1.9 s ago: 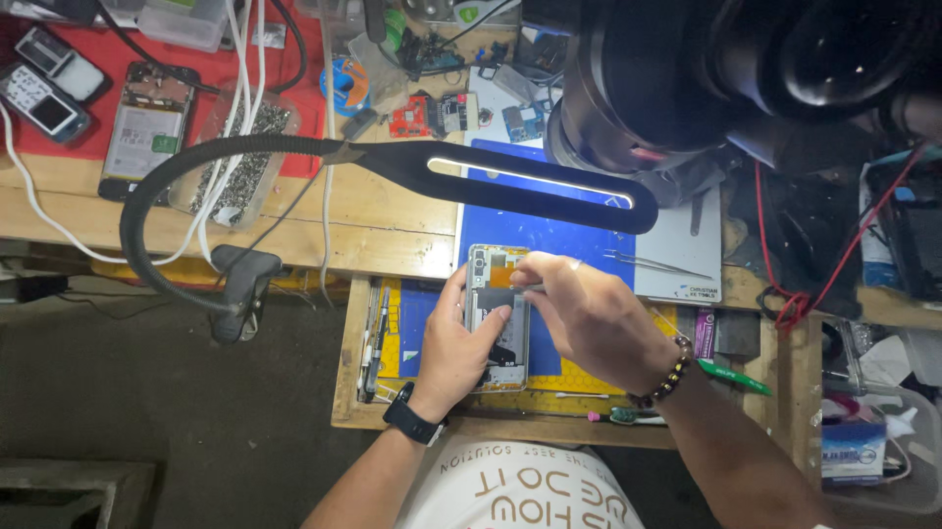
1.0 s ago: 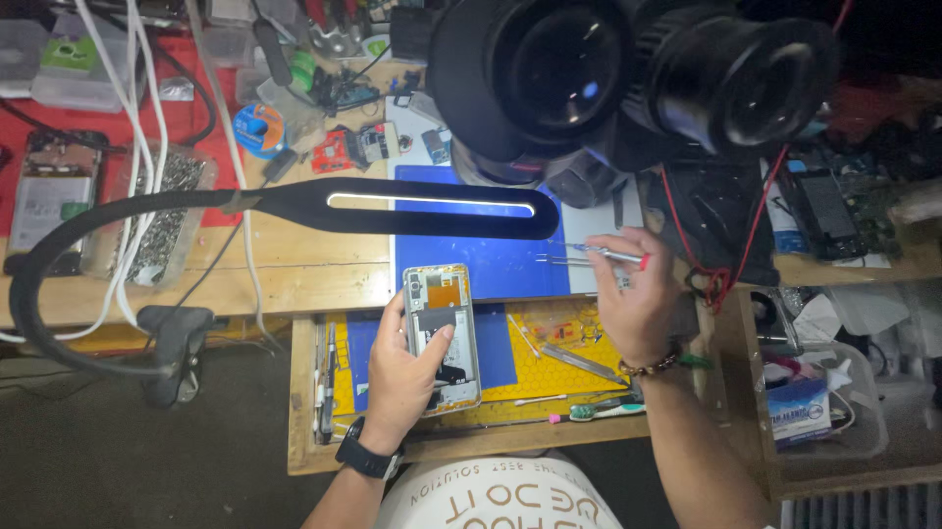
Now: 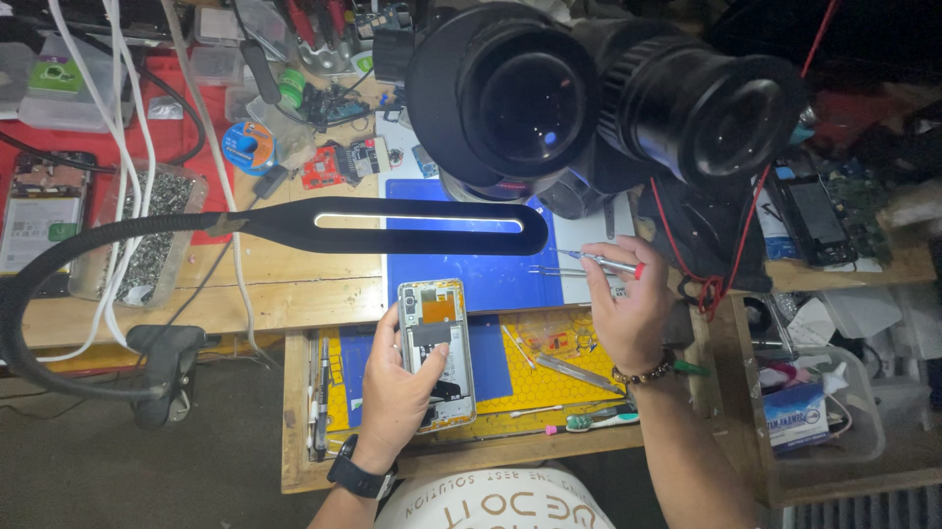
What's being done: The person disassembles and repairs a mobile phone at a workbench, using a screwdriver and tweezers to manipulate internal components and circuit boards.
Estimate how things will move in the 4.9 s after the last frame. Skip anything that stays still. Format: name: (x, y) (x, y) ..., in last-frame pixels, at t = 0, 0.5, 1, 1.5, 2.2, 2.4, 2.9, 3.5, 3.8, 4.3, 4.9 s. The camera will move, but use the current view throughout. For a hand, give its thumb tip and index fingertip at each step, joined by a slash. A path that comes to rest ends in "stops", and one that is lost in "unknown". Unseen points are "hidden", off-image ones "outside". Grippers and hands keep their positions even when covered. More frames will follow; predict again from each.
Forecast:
opened smartphone with orange patch: (437, 356) (451, 347) (455, 348) (451, 350) (450, 353) (452, 354) (450, 354) (448, 355) (447, 351) (448, 341) (450, 342)
silver screwdriver with red cap: (606, 263) (560, 289) (534, 312) (535, 320) (535, 326) (536, 327) (537, 326) (524, 331) (510, 329) (483, 295) (480, 295)
left hand: (445, 345)/(419, 296) (461, 338)/(462, 322) (469, 342)/(470, 328) (463, 346)/(465, 342) (465, 352)/(465, 344) (465, 354)/(465, 346) (467, 356)/(463, 350) (467, 355)/(463, 349) (468, 351)/(464, 345) (459, 332)/(459, 328) (461, 333)/(461, 327)
right hand: (584, 262)/(617, 239) (556, 289)/(574, 261) (525, 315)/(540, 282) (522, 325)/(541, 292) (523, 329)/(542, 297) (523, 334)/(543, 299) (526, 333)/(548, 298) (508, 339)/(529, 315) (500, 340)/(508, 318) (475, 308)/(480, 280) (470, 316)/(449, 283)

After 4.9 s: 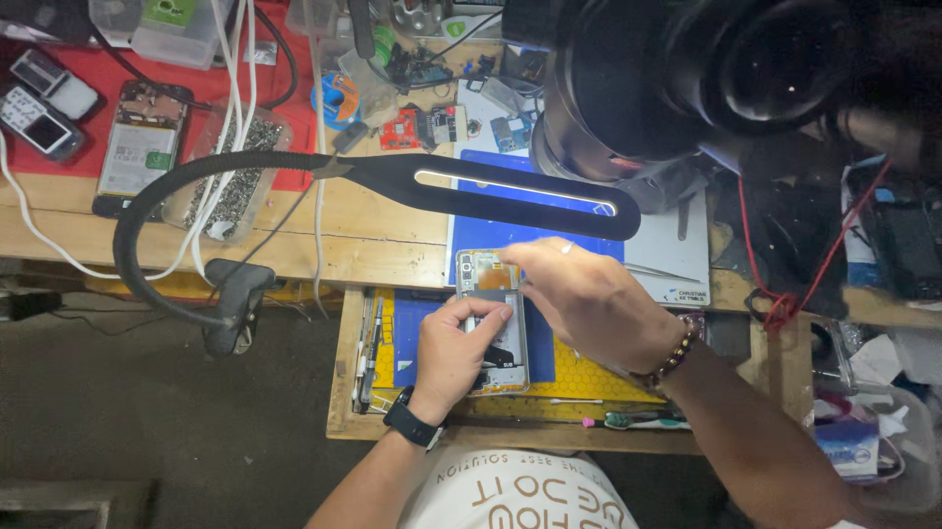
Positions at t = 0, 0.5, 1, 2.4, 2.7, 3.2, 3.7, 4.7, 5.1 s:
opened smartphone with orange patch: (493, 320) (493, 320) (495, 319) (495, 319) (502, 332) (504, 336) (503, 328) (510, 319) (514, 317)
silver screwdriver with red cap: (534, 278) (530, 278) (536, 275) (573, 292) (592, 315) (591, 321) (586, 314) hidden hidden
left hand: (505, 313)/(505, 307) (504, 309)/(504, 306) (507, 309)/(507, 302) (515, 317)/(510, 308) (519, 338)/(515, 328) (520, 341)/(519, 333) (522, 334)/(524, 317) (528, 319)/(527, 305) (528, 320)/(527, 307)
right hand: (526, 296)/(512, 261) (525, 288)/(531, 249) (529, 289)/(522, 246) (558, 303)/(578, 257) (576, 325)/(600, 281) (578, 334)/(597, 294) (566, 322)/(597, 285) (506, 302)/(499, 272) (499, 290)/(491, 257)

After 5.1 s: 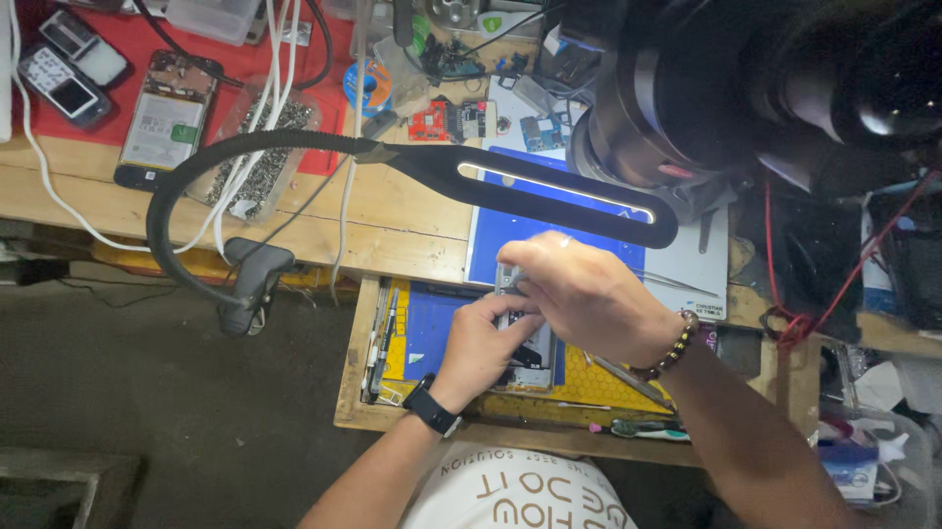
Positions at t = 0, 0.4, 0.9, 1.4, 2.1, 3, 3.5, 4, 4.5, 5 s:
opened smartphone with orange patch: (523, 317) (525, 319) (524, 319) (525, 316) (510, 313) (507, 324) (513, 328) (513, 336) stops
silver screwdriver with red cap: hidden hidden hidden hidden (644, 282) (636, 309) (597, 325) (600, 334) stops
left hand: (537, 321)/(536, 308) (537, 319)/(537, 306) (537, 318)/(535, 304) (535, 315)/(533, 303) (523, 313)/(524, 302) (519, 327)/(522, 312) (525, 334)/(525, 329) (527, 347)/(526, 340) stops
right hand: (516, 289)/(510, 255) (516, 288)/(510, 260) (516, 288)/(516, 247) (519, 289)/(512, 252) (621, 278)/(645, 264) (628, 310)/(659, 292) (587, 329)/(614, 306) (582, 345)/(607, 316) (583, 348)/(607, 320) (582, 350)/(604, 322)

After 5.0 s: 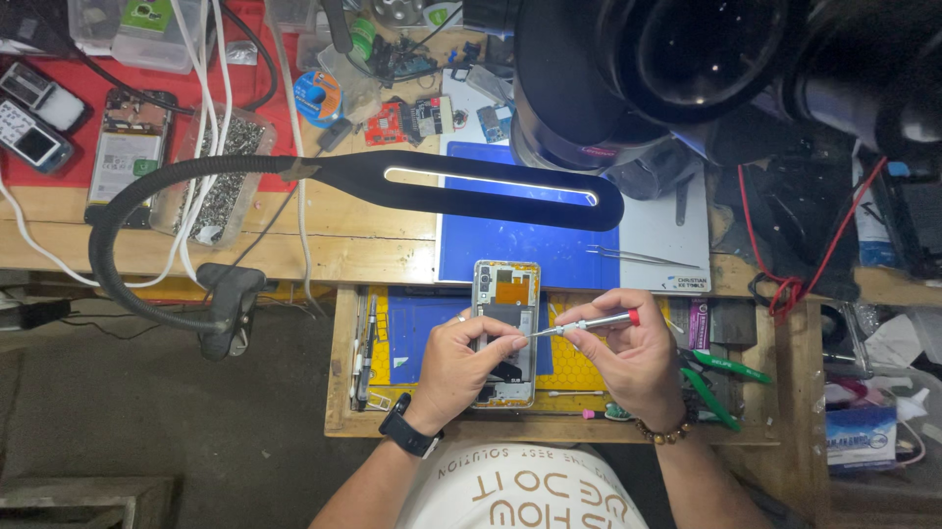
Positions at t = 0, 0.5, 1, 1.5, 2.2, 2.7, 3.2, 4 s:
silver screwdriver with red cap: (590, 323) (589, 332) (592, 325) (593, 326) (597, 332) (594, 337) (592, 330) (582, 293)
right hand: (576, 336)/(594, 307) (575, 341)/(599, 317) (577, 337)/(599, 309) (578, 339)/(601, 309) (583, 342)/(609, 315) (578, 346)/(608, 321) (579, 338)/(609, 313) (559, 296)/(584, 277)

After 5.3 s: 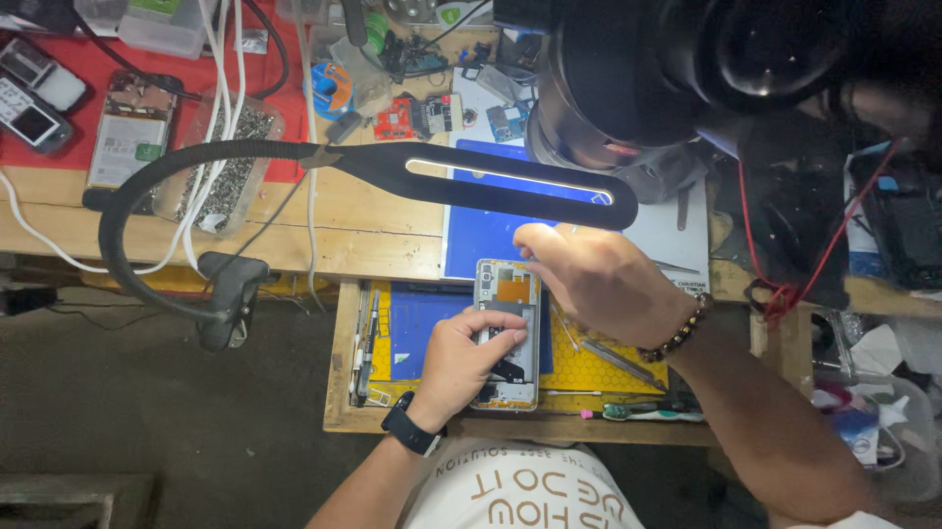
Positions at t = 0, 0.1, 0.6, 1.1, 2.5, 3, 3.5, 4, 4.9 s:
opened smartphone with orange patch: (506, 335) (507, 334) (505, 335) (509, 333) (504, 331) (492, 335) (486, 339) (488, 338) (496, 320)
silver screwdriver with red cap: hidden hidden hidden hidden (557, 257) (664, 260) (647, 243) (649, 245) (614, 283)
left hand: (520, 337)/(521, 325) (519, 336)/(520, 324) (520, 334)/(520, 322) (522, 333)/(523, 321) (518, 330)/(521, 319) (504, 333)/(506, 326) (500, 338)/(500, 329) (501, 336)/(501, 330) (505, 317)/(510, 305)
right hand: (524, 276)/(522, 236) (524, 275)/(524, 232) (524, 270)/(518, 233) (526, 265)/(528, 233) (545, 262)/(550, 223) (647, 257)/(684, 243) (624, 241)/(656, 223) (626, 240)/(659, 222) (612, 281)/(630, 258)

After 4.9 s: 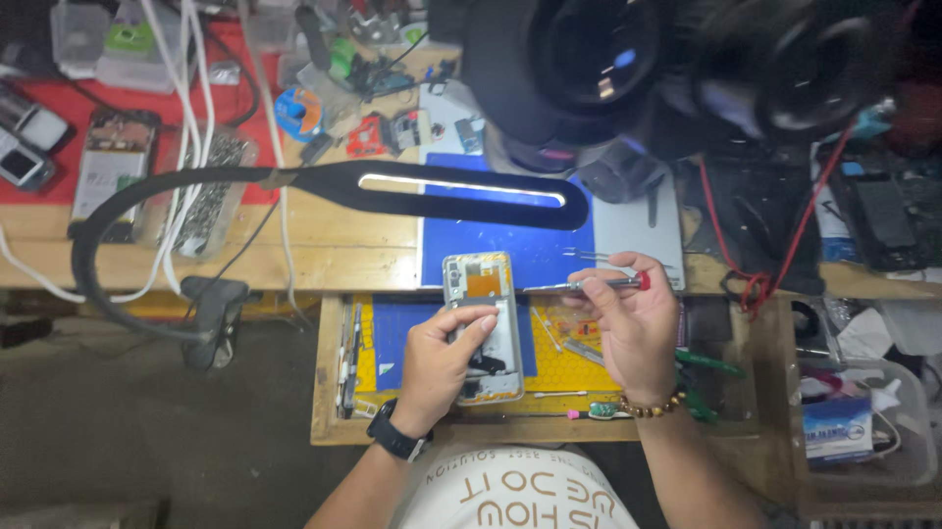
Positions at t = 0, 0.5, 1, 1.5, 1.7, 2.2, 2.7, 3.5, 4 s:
silver screwdriver with red cap: (596, 284) (572, 309) (570, 316) (573, 296) (564, 288) (558, 283) (524, 261) stops
left hand: (492, 324)/(496, 312) (498, 332)/(501, 328) (498, 339)/(500, 334) (500, 343)/(503, 329) stops
right hand: (594, 282)/(611, 258) (565, 314)/(582, 284) (562, 327)/(578, 296) (557, 302)/(582, 276) (545, 297)/(567, 270) (540, 294)/(560, 265) (519, 278)/(511, 234) (521, 277)/(516, 233) (522, 272)/(521, 231)

